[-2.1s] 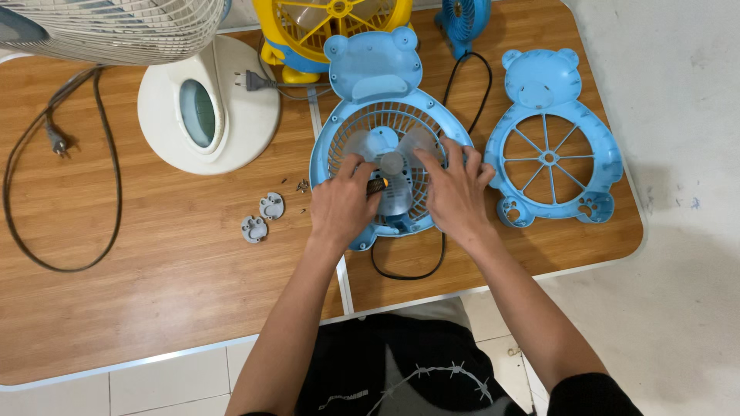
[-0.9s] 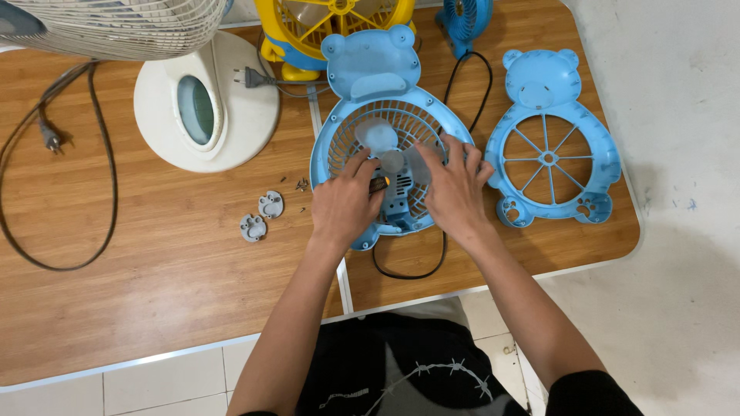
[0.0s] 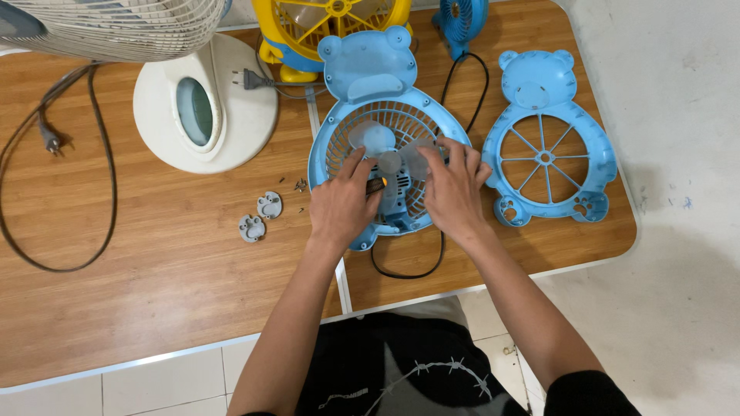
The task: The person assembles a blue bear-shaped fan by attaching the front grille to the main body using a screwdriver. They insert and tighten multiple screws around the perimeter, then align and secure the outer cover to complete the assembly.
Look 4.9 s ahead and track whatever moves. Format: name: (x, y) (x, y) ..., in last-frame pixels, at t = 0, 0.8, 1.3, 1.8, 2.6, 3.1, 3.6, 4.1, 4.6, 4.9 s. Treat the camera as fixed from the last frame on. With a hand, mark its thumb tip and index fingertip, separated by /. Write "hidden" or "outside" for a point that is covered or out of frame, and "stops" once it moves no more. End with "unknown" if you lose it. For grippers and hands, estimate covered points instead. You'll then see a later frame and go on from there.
blue bear-shaped fan body: (387, 149) (386, 150) (386, 150) (390, 152) (431, 144) (444, 136) (435, 133) (436, 136) (433, 142) (438, 149)
blue bear-shaped front grille: (545, 146) (545, 146) (545, 146) (545, 146) (545, 146) (545, 146) (544, 145) (554, 139) (575, 126) (551, 105)
black and orange screwdriver: (375, 185) (376, 184) (364, 191) (318, 173) (358, 158) (434, 147) (484, 174) (469, 179) (466, 174) (445, 154)
left hand: (379, 193)/(372, 161) (378, 195)/(371, 160) (368, 176)/(360, 160) (330, 172)/(305, 155) (369, 163)/(344, 143) (434, 156)/(424, 136) (481, 178)/(473, 162) (470, 183)/(455, 167) (469, 182)/(459, 160) (464, 154)/(452, 143)
right hand: (431, 177)/(419, 151) (419, 171)/(420, 156) (418, 179)/(420, 170) (448, 172)/(462, 152) (488, 163)/(499, 147) (525, 165)/(531, 149) (494, 206)/(511, 173) (515, 181)/(521, 164) (521, 172)/(531, 153) (489, 169)/(502, 145)

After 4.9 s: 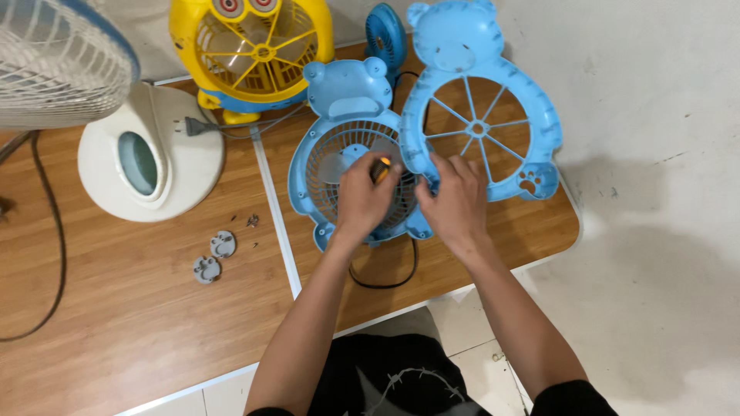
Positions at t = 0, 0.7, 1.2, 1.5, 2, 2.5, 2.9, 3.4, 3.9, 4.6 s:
blue bear-shaped fan body: (358, 162) (358, 162) (358, 179) (363, 175) (451, 146) (455, 144) (464, 133) stops
blue bear-shaped front grille: (475, 111) (371, 137) (361, 161) (365, 160) (452, 135) (455, 133) (377, 137) (302, 189) (325, 196) (325, 191)
black and orange screwdriver: (380, 170) (282, 189) (258, 201) (267, 202) (364, 162) (367, 159) (273, 185) (207, 232) (251, 223) (236, 233)
translucent three-blade propeller: (350, 172) (360, 176) (368, 178) (370, 179) (450, 157) (454, 154) (455, 151) stops
left hand: (397, 167)/(386, 158) (301, 180)/(299, 173) (278, 190)/(282, 183) (283, 186)/(287, 182) (381, 152)/(380, 145) (382, 148)/(379, 144) (295, 167)/(295, 172) (228, 219)/(228, 227) (263, 217)/(255, 223) (246, 232)/(232, 218)
right hand: (423, 179)/(431, 155) (329, 218)/(341, 185) (422, 166)/(441, 148) (434, 168)/(434, 162) (517, 148)/(515, 144) (523, 149)/(530, 138) (460, 149)/(469, 123) (344, 212)/(347, 183) (334, 233)/(319, 205) (329, 227)/(313, 205)

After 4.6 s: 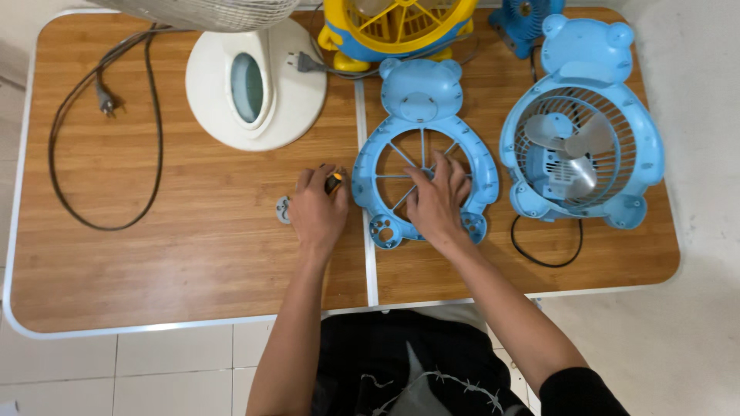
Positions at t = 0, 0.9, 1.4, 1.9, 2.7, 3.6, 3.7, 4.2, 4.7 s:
black and orange screwdriver: (333, 181) (310, 199) (382, 192) (466, 215) (467, 234) (447, 218) (431, 212) (377, 208) (376, 215)
gray paw-shaped insert: hidden (319, 185) (399, 172) (472, 204) (468, 226) (458, 216) (443, 205) (401, 212) (392, 229)
left hand: (342, 183)/(332, 166) (310, 207)/(304, 199) (386, 201)/(387, 185) (465, 225)/(476, 207) (473, 245)/(474, 232) (450, 227)/(456, 212) (438, 220)/(440, 208) (393, 217)/(393, 199) (382, 223)/(383, 209)
right hand: (417, 198)/(407, 172) (379, 190)/(372, 178) (421, 180)/(416, 158) (493, 234)/(501, 201) (476, 245)/(486, 222) (469, 229)/(475, 209) (457, 222)/(465, 203) (414, 221)/(412, 207) (406, 231)/(402, 220)

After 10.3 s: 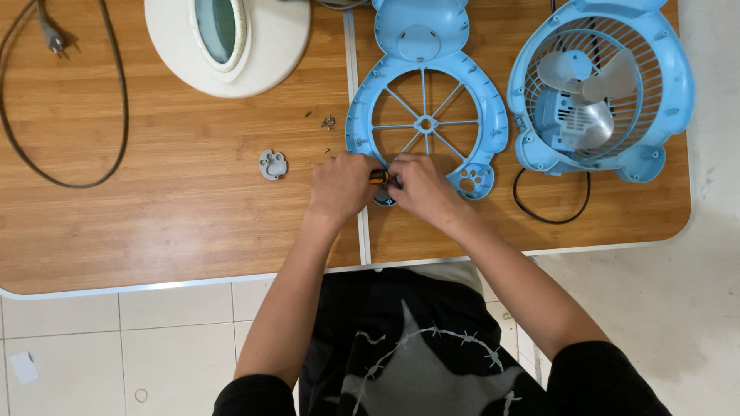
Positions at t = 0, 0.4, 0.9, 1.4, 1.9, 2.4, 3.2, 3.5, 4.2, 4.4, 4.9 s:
black and orange screwdriver: (378, 177) (380, 177) (380, 178) (370, 174) (367, 172) (332, 170) (278, 177) (309, 167) (455, 174) (474, 186) (464, 190)
gray paw-shaped insert: (273, 164) (273, 164) (273, 164) (273, 164) (273, 164) (273, 164) (278, 161) (328, 144) (469, 177) (481, 191) (475, 200)
left hand: (375, 187)/(378, 171) (373, 187)/(376, 173) (366, 179)/(370, 177) (375, 187)/(378, 170) (373, 186)/(376, 172) (347, 174)/(341, 154) (281, 183)/(275, 169) (314, 170)/(314, 153) (464, 202)/(478, 159) (475, 210)/(487, 177) (468, 198)/(469, 185)
right hand: (391, 188)/(395, 180) (394, 192)/(395, 182) (398, 186)/(394, 180) (391, 189)/(390, 180) (389, 183)/(386, 179) (370, 172)/(370, 167) (307, 172)/(302, 159) (338, 142)/(337, 122) (475, 164)/(475, 153) (486, 176)/(487, 168) (482, 199)/(488, 189)

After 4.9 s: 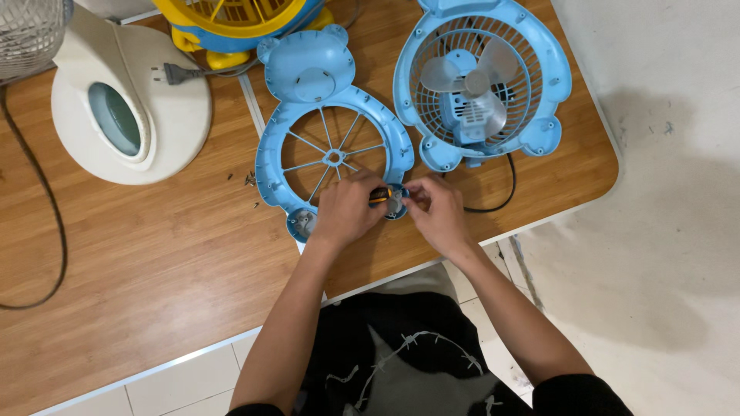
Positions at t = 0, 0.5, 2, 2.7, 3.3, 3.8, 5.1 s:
right hand: (404, 199)/(407, 189) (406, 207)/(404, 192) (401, 210)/(395, 199) (402, 216)/(396, 203) (400, 216)/(395, 203) (396, 205)/(404, 189) (389, 204)/(398, 187)

